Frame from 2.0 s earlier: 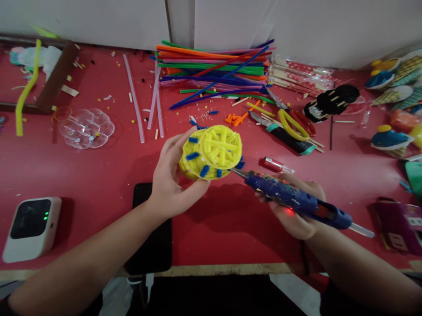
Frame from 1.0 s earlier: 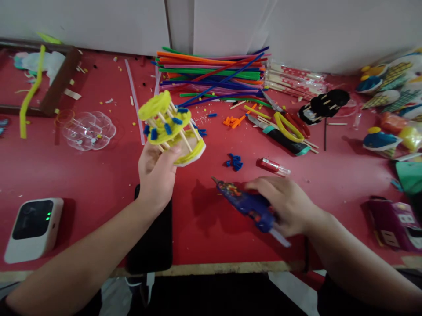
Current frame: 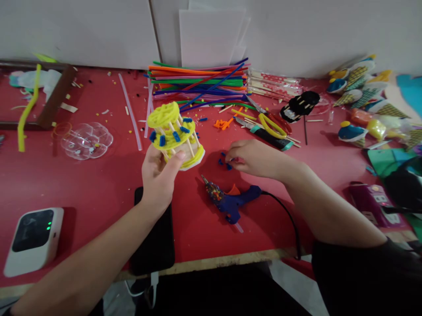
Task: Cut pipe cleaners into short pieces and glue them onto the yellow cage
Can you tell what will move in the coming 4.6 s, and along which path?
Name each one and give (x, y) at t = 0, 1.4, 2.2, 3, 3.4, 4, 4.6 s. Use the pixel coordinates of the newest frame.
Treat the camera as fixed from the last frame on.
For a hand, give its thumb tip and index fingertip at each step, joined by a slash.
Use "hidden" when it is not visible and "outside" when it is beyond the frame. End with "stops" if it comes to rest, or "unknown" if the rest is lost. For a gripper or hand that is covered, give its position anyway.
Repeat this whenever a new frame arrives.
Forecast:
yellow pipe cleaner cage: (175, 137) (193, 146) (195, 147) (197, 147) (189, 143) (178, 136) (178, 137)
short blue pipe cleaner piece: hidden (218, 155) (213, 158) (213, 159) (205, 152) (191, 144) (192, 144)
left hand: (182, 155)/(178, 140) (203, 174)/(173, 139) (204, 175)/(174, 139) (206, 176)/(175, 140) (203, 172)/(171, 138) (197, 163)/(173, 134) (197, 162)/(171, 135)
right hand: (234, 162)/(226, 166) (218, 155)/(220, 159) (218, 157)/(220, 164) (218, 161)/(220, 165) (234, 146)/(248, 154) (232, 168)/(227, 171) (231, 158)/(216, 161)

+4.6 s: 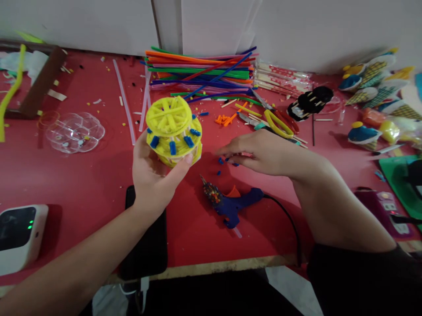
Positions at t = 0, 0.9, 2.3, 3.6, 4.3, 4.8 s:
yellow pipe cleaner cage: (173, 132) (197, 145) (204, 150) (206, 152) (198, 149) (202, 155)
short blue pipe cleaner piece: (189, 141) (212, 162) (217, 166) (220, 170) (208, 138) (204, 152)
short blue pipe cleaner piece: hidden (230, 145) (226, 161) hidden (220, 133) (218, 151)
left hand: (194, 161)/(166, 129) (204, 181)/(181, 133) (206, 185)/(189, 135) (209, 189)/(189, 137) (191, 174)/(184, 127) (202, 181)/(200, 148)
right hand: (232, 158)/(216, 160) (229, 149)/(233, 153) (232, 162)/(238, 167) (235, 169)/(240, 172) (225, 152)/(222, 150) (226, 158)/(213, 158)

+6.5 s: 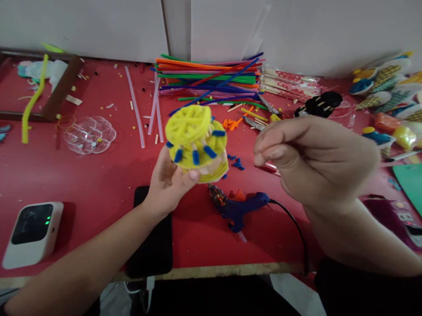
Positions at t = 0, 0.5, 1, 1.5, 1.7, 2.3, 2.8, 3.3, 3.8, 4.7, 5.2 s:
yellow pipe cleaner cage: (196, 144) (174, 134) (179, 141) (182, 144) (179, 138) (181, 149) (203, 159) (206, 160) (207, 159) (205, 157) (201, 155)
left hand: (197, 170)/(191, 151) (169, 146)/(181, 138) (196, 161)/(181, 129) (203, 169)/(176, 130) (189, 158)/(184, 155) (206, 172)/(197, 142) (218, 191)/(197, 142) (217, 190)/(195, 137) (218, 189)/(197, 138) (217, 187)/(195, 137) (215, 186)/(186, 136)
right hand: (260, 147)/(256, 158) (255, 131)/(262, 139) (270, 113)/(264, 130) (247, 217)/(236, 192) (257, 208)/(232, 200) (277, 217)/(254, 209) (268, 209)/(256, 203) (266, 208)/(260, 198) (268, 207)/(263, 199) stops

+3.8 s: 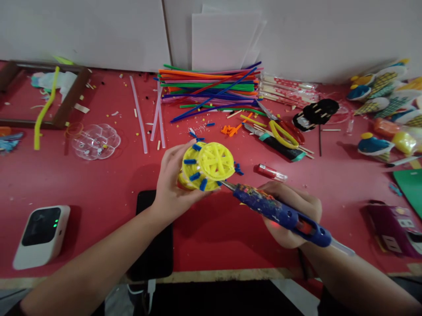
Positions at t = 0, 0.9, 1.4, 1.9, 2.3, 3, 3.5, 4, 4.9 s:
yellow pipe cleaner cage: (207, 166) (205, 163) (201, 162) (211, 164) (212, 164) (213, 165) (209, 161) (201, 156) (197, 172)
blue hot glue gun: (278, 212) (277, 211) (277, 212) (296, 213) (291, 210) (291, 208) (292, 207) (290, 210) (289, 219)
left hand: (218, 194)/(198, 147) (217, 192)/(195, 146) (215, 191)/(187, 144) (213, 191)/(201, 153) (211, 190)/(203, 155) (210, 189)/(202, 153) (208, 188)/(199, 154) (206, 181)/(194, 149) (203, 179)/(199, 161)
right hand: (266, 213)/(261, 205) (266, 212)/(261, 206) (267, 214)/(260, 207) (273, 208)/(267, 204) (273, 209)/(269, 205) (275, 208)/(272, 207) (274, 206)/(273, 206) (274, 209)/(267, 202) (268, 211)/(259, 204)

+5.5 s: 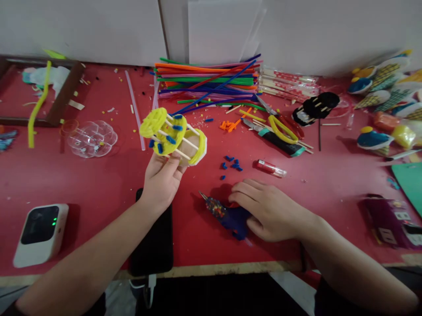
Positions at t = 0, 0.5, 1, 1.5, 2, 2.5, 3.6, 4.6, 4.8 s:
yellow pipe cleaner cage: (173, 138) (184, 139) (196, 136) (197, 136) (199, 141) (210, 147) (215, 149) stops
short blue pipe cleaner piece: hidden (240, 167) (240, 168) (241, 170) (230, 160) (239, 153) (236, 158) (238, 164) (238, 165)
left hand: (185, 153)/(182, 144) (198, 166)/(183, 148) (189, 162)/(193, 152) (189, 162)/(193, 155) (193, 167)/(194, 166) (194, 169)/(198, 167) (195, 169)/(203, 165) stops
right hand: (253, 216)/(231, 207) (242, 169)/(242, 169) (244, 174)/(243, 174) (244, 172)/(242, 175) (237, 165)/(237, 171) (244, 153)/(247, 160) (250, 158)/(248, 159) (244, 159)/(248, 167) (243, 158)/(247, 166)

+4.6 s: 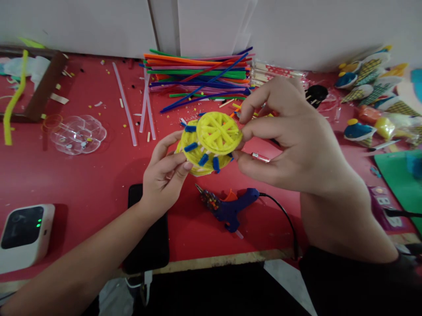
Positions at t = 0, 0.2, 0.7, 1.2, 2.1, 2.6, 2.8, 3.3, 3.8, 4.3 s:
yellow pipe cleaner cage: (210, 144) (209, 144) (181, 132) (189, 137) (204, 148) (206, 148) (206, 148) (207, 148) (176, 122) (173, 122)
short blue pipe cleaner piece: (231, 155) (230, 156) (193, 134) (201, 144) (218, 165) (219, 166) (219, 165) (220, 165) hidden hidden
short blue pipe cleaner piece: hidden hidden hidden hidden (233, 148) (234, 155) (234, 156) (207, 133) (187, 115) (180, 111)
left hand: (191, 165)/(194, 163) (191, 164)/(194, 161) (173, 150)/(173, 146) unknown
right hand: (236, 150)/(241, 157) (236, 149)/(239, 156) (234, 147)/(229, 152) (231, 152)/(229, 153) (237, 146)/(240, 152) (235, 149)/(239, 157) (235, 150)/(240, 159) (235, 149)/(241, 159) (240, 135)/(229, 143) (196, 173)/(192, 167)

